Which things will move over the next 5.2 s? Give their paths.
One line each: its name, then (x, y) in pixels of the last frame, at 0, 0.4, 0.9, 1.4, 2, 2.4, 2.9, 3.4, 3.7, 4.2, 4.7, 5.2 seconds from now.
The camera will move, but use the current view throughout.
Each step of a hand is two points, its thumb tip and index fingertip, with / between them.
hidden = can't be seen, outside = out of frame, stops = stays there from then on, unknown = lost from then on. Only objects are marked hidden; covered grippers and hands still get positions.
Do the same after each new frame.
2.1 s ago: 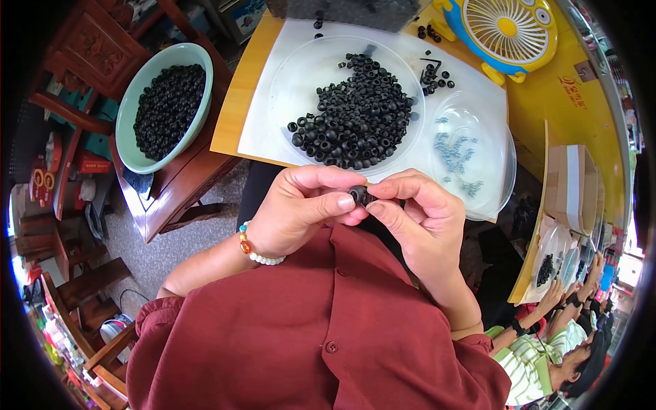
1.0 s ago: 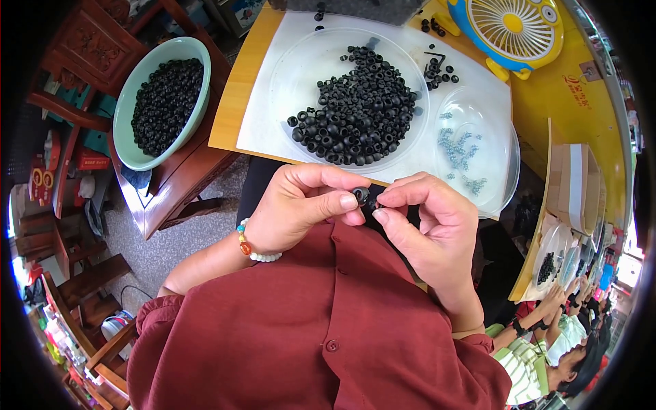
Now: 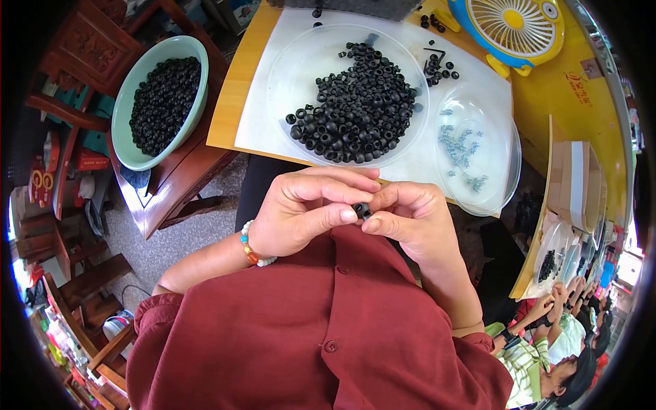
black round plastic bead: (361, 210) (358, 199) (361, 210) (359, 216) (356, 201) (357, 210) (255, 124) hidden hidden hidden hidden hidden
black round plastic bead: hidden hidden hidden hidden hidden hidden hidden hidden hidden hidden (329, 118) (371, 180)
small metal spring: hidden hidden hidden hidden hidden hidden hidden hidden hidden hidden (485, 172) (399, 199)
left hand: (356, 217)/(370, 206) (354, 202)/(366, 189) (355, 215)/(367, 199) (354, 225)/(365, 212) (351, 206)/(361, 193) (354, 214)/(366, 198) (254, 132)/(256, 116) (178, 98)/(177, 85) (280, 107)/(281, 96) (298, 109)/(305, 105) (330, 125)/(337, 107) (368, 188)/(380, 161)
right hand: (371, 220)/(367, 208) (373, 214)/(380, 199) (375, 221)/(371, 202) (369, 220)/(365, 205) (368, 211)/(369, 201) (367, 219)/(363, 206) (425, 175)/(422, 166) (487, 173)/(488, 171) (492, 173)/(492, 166) (499, 166)/(501, 161) (489, 176)/(490, 165) (408, 207)/(413, 187)

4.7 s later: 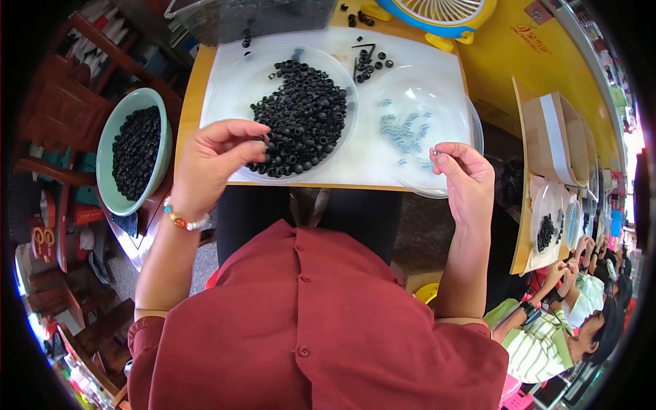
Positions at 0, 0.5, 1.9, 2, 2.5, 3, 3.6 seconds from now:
black round plastic bead: (260, 140) (302, 188) (294, 207) (281, 206) (257, 202) (261, 198) (276, 186)
small black plastic plunger: hidden hidden hidden hidden hidden (254, 129) (289, 184)
small metal spring: (436, 153) (325, 200) hidden hidden hidden hidden hidden
left hand: (262, 146)/(266, 129) (300, 196)/(307, 168) (286, 207)/(299, 189) (271, 206)/(283, 189) (248, 200)/(254, 187) (252, 197)/(259, 183) (262, 187)/(272, 166)
right hand: (441, 156)/(440, 144) (336, 206)/(336, 186) (301, 208)/(308, 192) (291, 198)/(295, 184) (262, 134)/(261, 135) (256, 129)/(256, 129) (302, 179)/(296, 167)

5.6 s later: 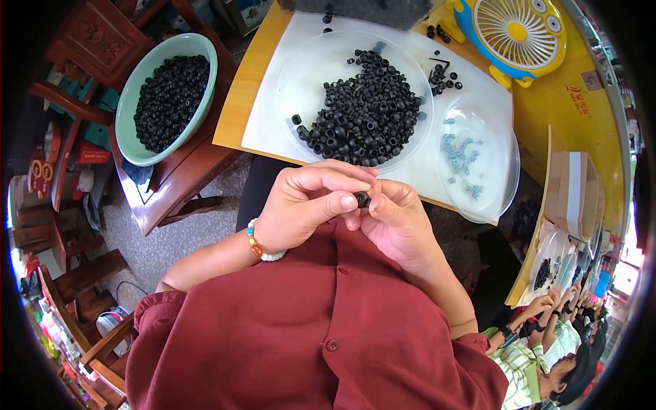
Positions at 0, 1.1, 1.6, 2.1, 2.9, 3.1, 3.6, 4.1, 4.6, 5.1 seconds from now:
black round plastic bead: (296, 119) (296, 119) (337, 133) (395, 157) (345, 346) (316, 291) (274, 235) (278, 217) (302, 261) (327, 293)
small black plastic plunger: hidden hidden hidden hidden hidden hidden hidden hidden (336, 243) (346, 269)
left hand: (354, 200)/(364, 187) (208, 88)/(208, 76) (300, 110)/(303, 111) (375, 154)/(391, 135) (343, 314)/(357, 307) (312, 265)/(328, 257) (271, 214)/(289, 210) (275, 199)/(288, 189) (300, 234)/(319, 214) (325, 256)/(344, 242)
right hand: (376, 195)/(365, 203) (495, 175)/(496, 169) (497, 171)/(496, 164) (489, 197)/(489, 187) (357, 327)/(372, 312) (331, 284)/(341, 280) (361, 75)/(358, 73) (362, 82)/(362, 77) (354, 247)/(350, 227) (362, 270)/(360, 260)

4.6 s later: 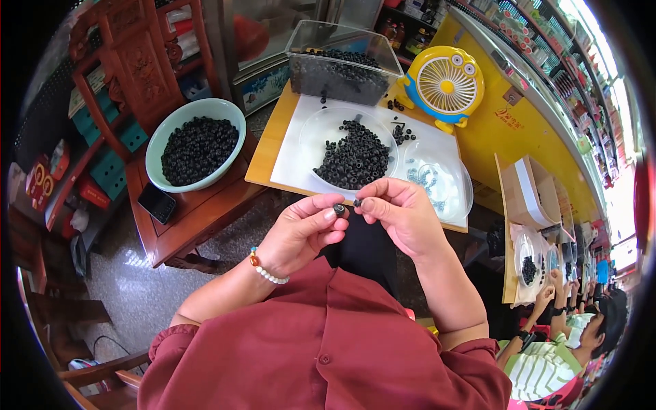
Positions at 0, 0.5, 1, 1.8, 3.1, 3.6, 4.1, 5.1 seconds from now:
black round plastic bead: (339, 209) (357, 219) (371, 224) (376, 208) (375, 199) (379, 208) (373, 219) (373, 222)
small black plastic plunger: (357, 203) (366, 218) (377, 225) (382, 210) (384, 200) (386, 209) hidden hidden
left hand: (330, 209)/(341, 196) (350, 215)/(360, 208) (364, 221)/(372, 213) (370, 200)/(380, 197) (376, 205)/(379, 187) (378, 209)/(383, 193) (372, 219)/(379, 205) (375, 226)/(379, 210)
right hand: (369, 200)/(364, 192) (376, 217)/(374, 209) (389, 224)/(393, 218) (389, 207)/(383, 201) (390, 204)/(389, 198) (394, 207)/(383, 202) (385, 219)/(376, 211) (384, 219)/(377, 214)

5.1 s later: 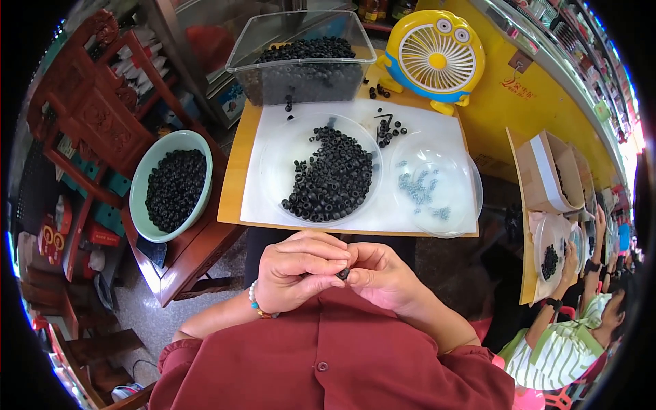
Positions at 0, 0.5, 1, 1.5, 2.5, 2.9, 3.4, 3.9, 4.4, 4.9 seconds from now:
black round plastic bead: (343, 273) (300, 221) hidden hidden hidden hidden hidden hidden hidden hidden
black round plastic bead: hidden hidden hidden hidden (294, 197) (293, 201) (292, 203) (293, 210) stops
left hand: (344, 280)/(345, 264) (292, 224)/(290, 211) (257, 172)/(259, 165) (296, 172)/(301, 171) (297, 200)/(299, 188) (295, 202)/(298, 193) (293, 206)/(296, 192) (292, 208)/(296, 198) (298, 213)/(300, 201) (300, 215)/(302, 202)
right hand: (354, 271)/(347, 264) (335, 263)/(328, 256) (354, 260)/(349, 256) (453, 205)/(452, 202) (455, 195)/(453, 190) (436, 198)/(435, 189) (454, 187)/(455, 183) (450, 189)/(451, 184) (461, 189)/(461, 184) (456, 192)/(455, 188)

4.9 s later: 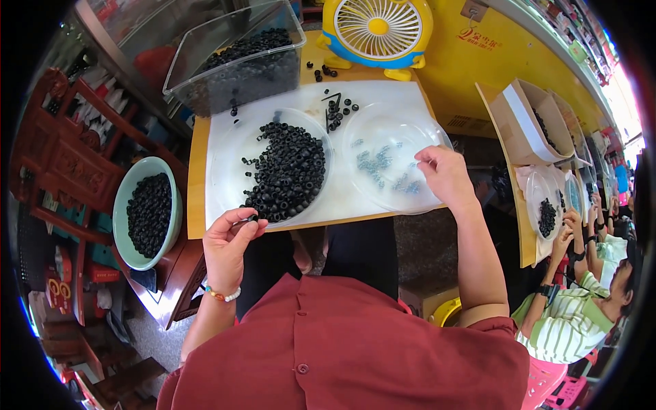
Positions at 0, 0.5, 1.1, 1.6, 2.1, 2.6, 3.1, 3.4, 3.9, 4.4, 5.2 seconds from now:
black round plastic bead: (253, 218) (265, 232) hidden hidden hidden hidden hidden hidden hidden hidden (277, 223)
clear plastic plate of springs: (396, 158) (407, 158) (409, 161) (407, 165) (409, 158) (414, 160) (412, 154) (412, 153) (411, 152) stops
left hand: (256, 221)/(256, 208) (265, 233)/(266, 222) (287, 264)/(289, 259) (284, 265)/(286, 261) unknown
right hand: (423, 162)/(422, 158) (456, 167)/(461, 143) (455, 163)/(457, 143) (457, 164)/(459, 145) (448, 191)/(458, 164) (428, 208)/(424, 208) (424, 205)/(420, 204) (421, 203)/(417, 200) (417, 201)/(414, 199) (429, 160)/(430, 162) (308, 215)/(303, 205)

